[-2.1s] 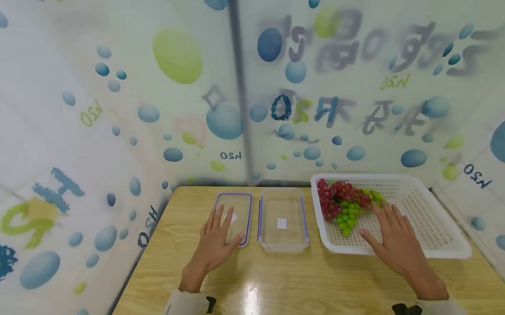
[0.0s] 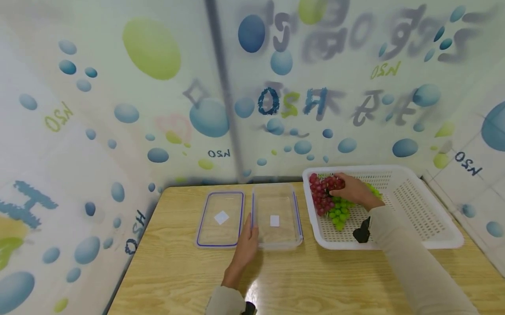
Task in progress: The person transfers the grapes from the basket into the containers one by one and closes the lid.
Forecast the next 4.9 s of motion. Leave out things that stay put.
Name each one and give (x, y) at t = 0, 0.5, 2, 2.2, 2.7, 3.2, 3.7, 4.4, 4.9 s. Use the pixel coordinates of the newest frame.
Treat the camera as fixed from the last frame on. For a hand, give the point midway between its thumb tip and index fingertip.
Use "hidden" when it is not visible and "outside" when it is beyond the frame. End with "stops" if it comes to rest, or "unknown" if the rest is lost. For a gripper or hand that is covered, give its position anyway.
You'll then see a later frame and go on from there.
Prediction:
dark red grape bunch: (335, 184) (334, 182) (268, 208) (266, 211) (264, 217) stops
right hand: (327, 184) (328, 182) (266, 194) (263, 197) (261, 202) (263, 195) (304, 171) (311, 184) (311, 186)

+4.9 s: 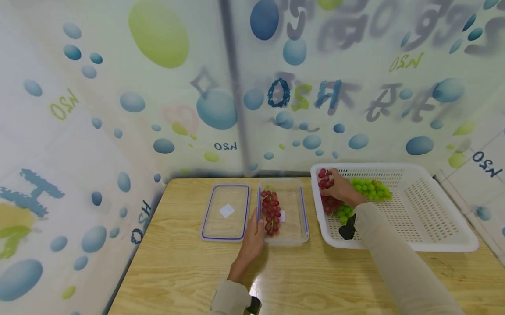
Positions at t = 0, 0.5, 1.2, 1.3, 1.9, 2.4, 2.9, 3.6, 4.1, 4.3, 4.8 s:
pinkish red grape bunch: (327, 191) (327, 193) (327, 182) (327, 179) (312, 174) (301, 181) (292, 194) (289, 206) stops
right hand: (320, 183) (320, 185) (321, 166) (321, 163) (305, 158) (293, 166) (285, 178) (280, 191) (281, 191) (282, 187) (322, 174)

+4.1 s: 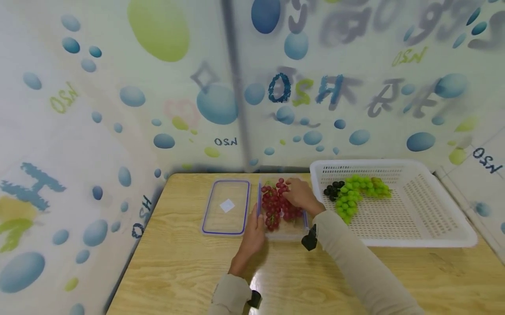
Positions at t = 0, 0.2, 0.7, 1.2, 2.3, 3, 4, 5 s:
bright green grape bunch: (348, 199) (348, 199) (348, 199) (348, 199) (342, 200) (328, 179) (291, 197) (282, 219)
right hand: (281, 187) (282, 183) (322, 171) (341, 191) (336, 185) (322, 162) (279, 186) (268, 212)

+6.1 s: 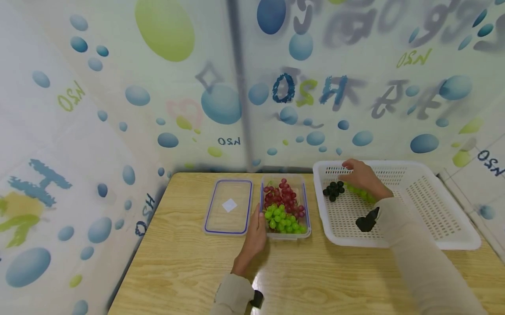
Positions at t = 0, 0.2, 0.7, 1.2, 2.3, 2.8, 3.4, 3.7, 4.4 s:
long yellow-green grape bunch: (363, 193) (363, 193) (366, 194) (366, 192) (362, 191) (353, 186) (328, 175) (315, 177) (293, 188)
right hand: (336, 171) (347, 178) (354, 183) (351, 187) (354, 183) (342, 176) (318, 163) (305, 167) (283, 179)

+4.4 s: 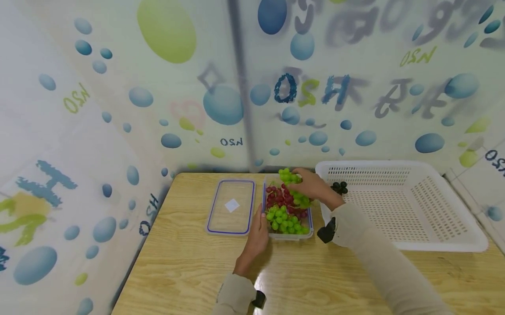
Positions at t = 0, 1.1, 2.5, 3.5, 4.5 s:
long yellow-green grape bunch: (295, 188) (282, 198) stops
small black grape bunch: (339, 188) (339, 188) (333, 191) (335, 187) (329, 162)
right hand: (285, 179) (285, 178) (327, 188) (332, 185) (326, 158)

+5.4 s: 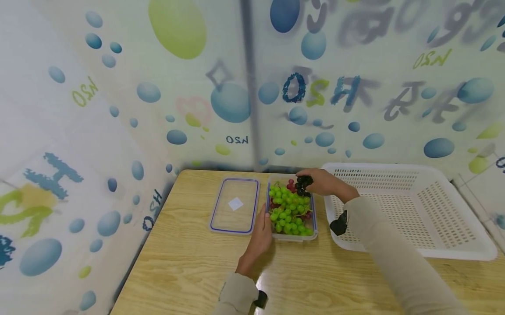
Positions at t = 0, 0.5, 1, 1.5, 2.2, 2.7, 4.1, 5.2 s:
clear lid with blue rim: (235, 205) (235, 205) (235, 205) (235, 205) (235, 205) (236, 205) (231, 207) (256, 173)
left hand: (263, 206) (263, 205) (262, 207) (261, 207) (238, 201) (219, 197) (206, 207) (229, 177)
right hand: (297, 181) (291, 180) (296, 176) (296, 176) (263, 190) (242, 199) (247, 194) (274, 170)

